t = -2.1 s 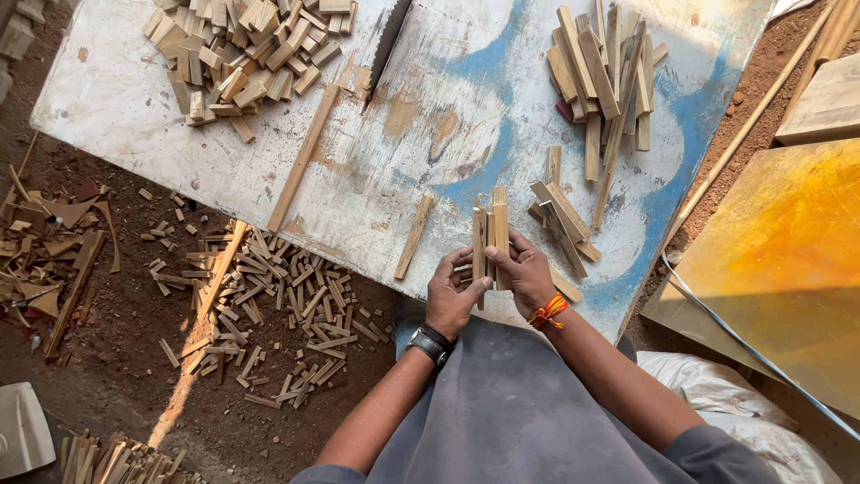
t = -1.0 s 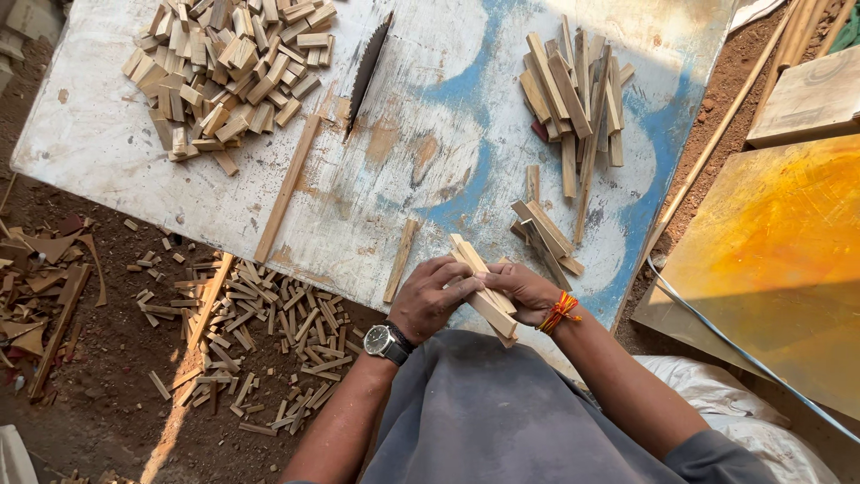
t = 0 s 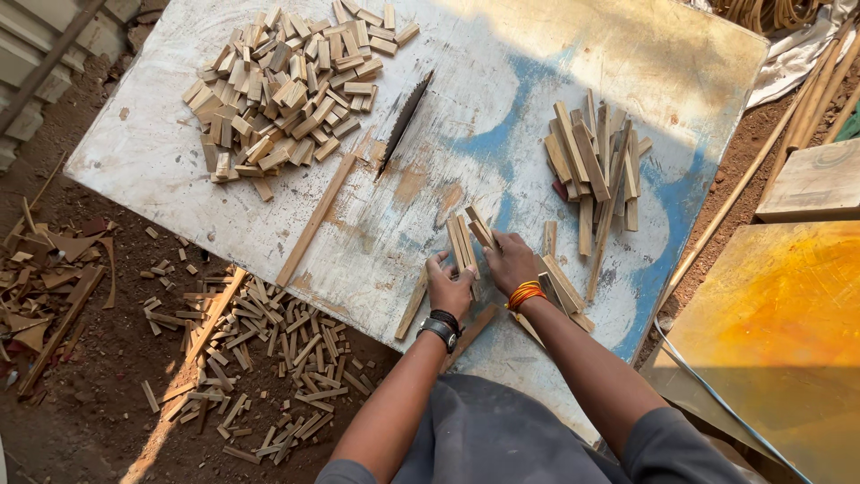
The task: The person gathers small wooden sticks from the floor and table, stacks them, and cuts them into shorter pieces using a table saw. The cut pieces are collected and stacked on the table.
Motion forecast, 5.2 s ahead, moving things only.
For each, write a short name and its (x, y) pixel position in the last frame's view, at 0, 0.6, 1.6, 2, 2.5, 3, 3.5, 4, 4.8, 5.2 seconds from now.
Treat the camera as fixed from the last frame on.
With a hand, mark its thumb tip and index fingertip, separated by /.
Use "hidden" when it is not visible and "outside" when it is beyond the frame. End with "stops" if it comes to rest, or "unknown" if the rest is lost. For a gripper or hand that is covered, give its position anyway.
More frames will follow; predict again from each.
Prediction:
bundle of wooden sticks: (469, 242) (463, 249) (381, 238) (390, 245) (364, 226) stops
light wooden stick: (413, 304) hidden (348, 283) (360, 240) (359, 232) stops
reddish-brown wooden stick: (470, 335) (470, 335) (470, 335) (470, 335) (470, 335) (483, 332) (427, 302) (405, 317) (367, 288) (384, 284)
pale wooden stick: (580, 321) (580, 321) (580, 321) (580, 321) (580, 321) (539, 342) (482, 308) (420, 319) (387, 306) (388, 294)
left hand: (473, 266)/(454, 254) (446, 288)/(440, 269) (374, 304)/(372, 304) (385, 257)/(381, 259) (346, 264)/(344, 257) (457, 369)/(461, 345) (411, 337)/(412, 321) (385, 293)/(390, 286) (376, 305)/(397, 294) (435, 275)/(462, 268)
right hand: (479, 245)/(489, 229) (470, 280)/(474, 235) (382, 260)/(385, 220) (413, 260)/(440, 235) (387, 257)/(414, 231) (535, 359)/(543, 338) (492, 315)/(484, 303) (439, 314)/(425, 306) (436, 300)/(410, 316) unknown

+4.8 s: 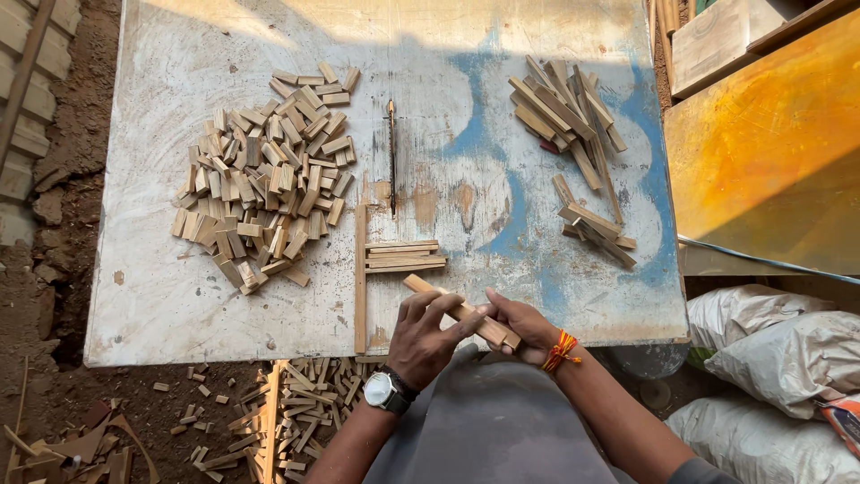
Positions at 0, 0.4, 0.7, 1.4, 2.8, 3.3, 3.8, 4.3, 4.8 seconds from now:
reddish-brown wooden stick: (454, 308) (450, 301) (448, 298) (433, 298) (383, 285) hidden hidden hidden hidden
pale wooden stick: (470, 316) (457, 309) (449, 305) (432, 297) (515, 295) (424, 305) (404, 286) stops
dark wooden stick: (603, 243) (603, 243) (603, 243) (603, 243) (603, 243) (569, 240) (439, 310) (431, 311) (416, 294)
left hand: (455, 322)/(471, 302) (483, 271)/(504, 253) (501, 302)/(507, 283) (406, 302)/(404, 291) (477, 320)/(476, 307) (387, 313)/(385, 309) (367, 298)/(355, 288) (431, 323)/(427, 308) (391, 306)/(383, 294)

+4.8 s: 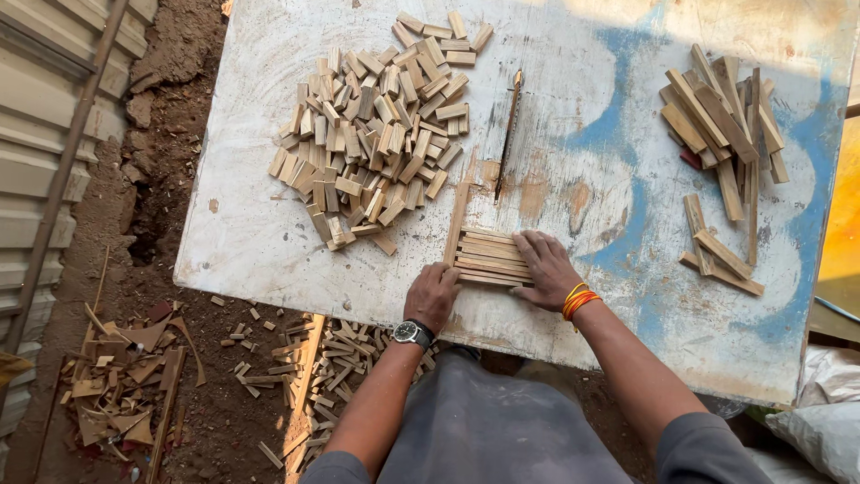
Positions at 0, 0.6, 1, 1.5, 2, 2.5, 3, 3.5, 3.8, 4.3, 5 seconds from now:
pale wooden stick: (492, 274) (492, 274) (492, 274) (492, 274) (492, 274) (492, 274) (508, 283) (504, 274) (502, 272) stops
dark wooden stick: (489, 281) (497, 284) (500, 287) (526, 292) (483, 305) (497, 282) stops
left hand: (458, 286)/(454, 272) (466, 288)/(454, 272) (466, 290)/(459, 278) (485, 308)/(479, 298) (471, 314)/(476, 305) (473, 286)/(458, 265) (464, 287)/(457, 277) (464, 276)/(461, 266) (463, 275)/(459, 266) (460, 276)/(456, 264) (463, 281)/(476, 210)
right hand: (514, 296)/(516, 233) (526, 293)/(562, 263) (528, 304)/(548, 287) (551, 299)/(578, 292) (504, 318)/(494, 301) (523, 295)/(557, 257) (555, 300)/(563, 295) (551, 291)/(554, 282) (550, 286)/(550, 282) (545, 281)/(547, 279) (529, 285)/(538, 245)

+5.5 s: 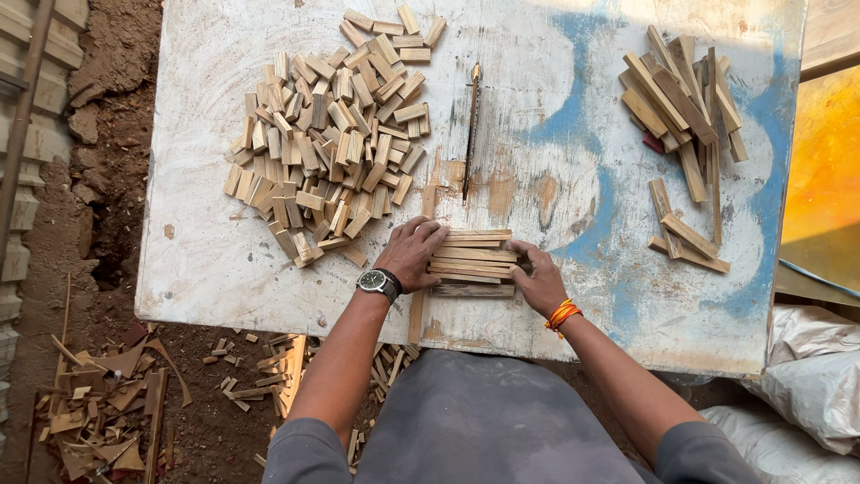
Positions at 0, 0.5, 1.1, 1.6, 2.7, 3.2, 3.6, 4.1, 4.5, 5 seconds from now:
right hand: (510, 270)/(510, 243) (499, 275)/(502, 244) (498, 277)/(510, 242) (510, 276)/(520, 258) (507, 279)/(515, 262) (501, 277)/(512, 255) (506, 299)/(512, 283) (504, 281)/(510, 277) (503, 280)/(513, 274) (503, 290)/(513, 275)

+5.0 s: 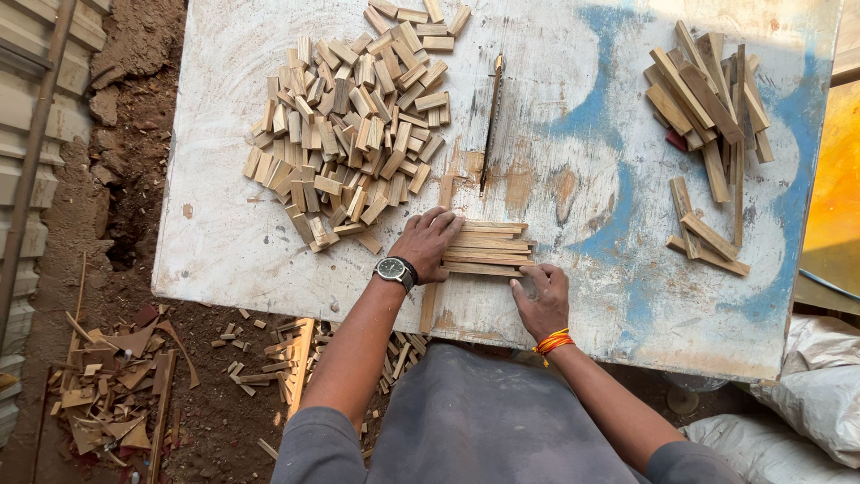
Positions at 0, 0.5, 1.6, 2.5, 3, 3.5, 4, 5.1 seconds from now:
left hand: (441, 277)/(461, 217) (442, 279)/(463, 217) (465, 284)/(470, 206) (462, 279)/(450, 248) (457, 279)/(457, 199) (357, 330)/(329, 325) (325, 319)/(318, 321) (442, 277)/(450, 215)
right hand: (514, 285)/(525, 271) (500, 290)/(523, 236) (508, 282)/(509, 234) (489, 286)/(483, 248) (495, 283)/(495, 235) (494, 279)/(491, 239) (502, 279)/(511, 226) (494, 281)/(503, 230)

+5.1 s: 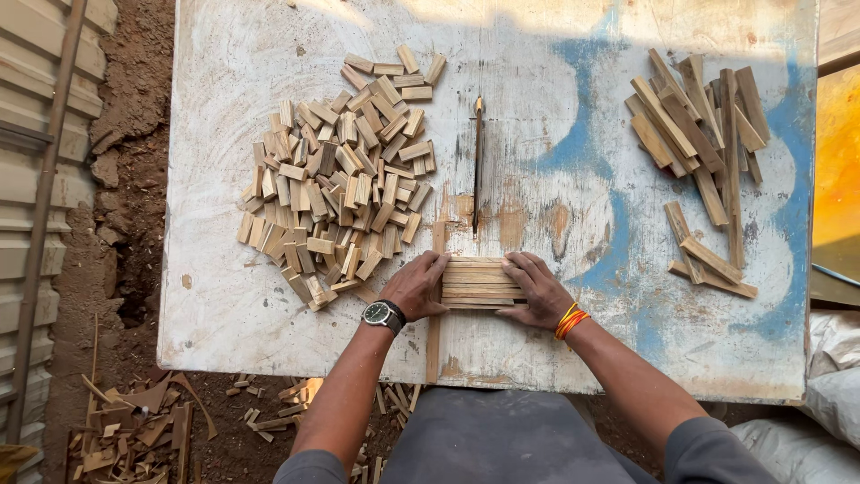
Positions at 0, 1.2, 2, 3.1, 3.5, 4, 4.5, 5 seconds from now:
bundle of wooden sticks: (480, 282) (486, 231) (485, 209) (478, 305) (474, 301) (462, 297) (467, 270) (471, 247)
left hand: (446, 314)/(448, 251) (454, 266)/(454, 200) (452, 243)/(453, 177) (485, 326)/(440, 304) (473, 327)/(430, 271) (447, 329)/(444, 266) (446, 303)/(445, 243) (451, 279)/(449, 217)
right hand: (500, 313)/(502, 262) (508, 262)/(510, 210) (507, 241)/(510, 189) (483, 331)/(486, 291) (475, 327)/(481, 284) (466, 328)/(467, 282) (494, 302)/(489, 258) (503, 271)/(492, 236)

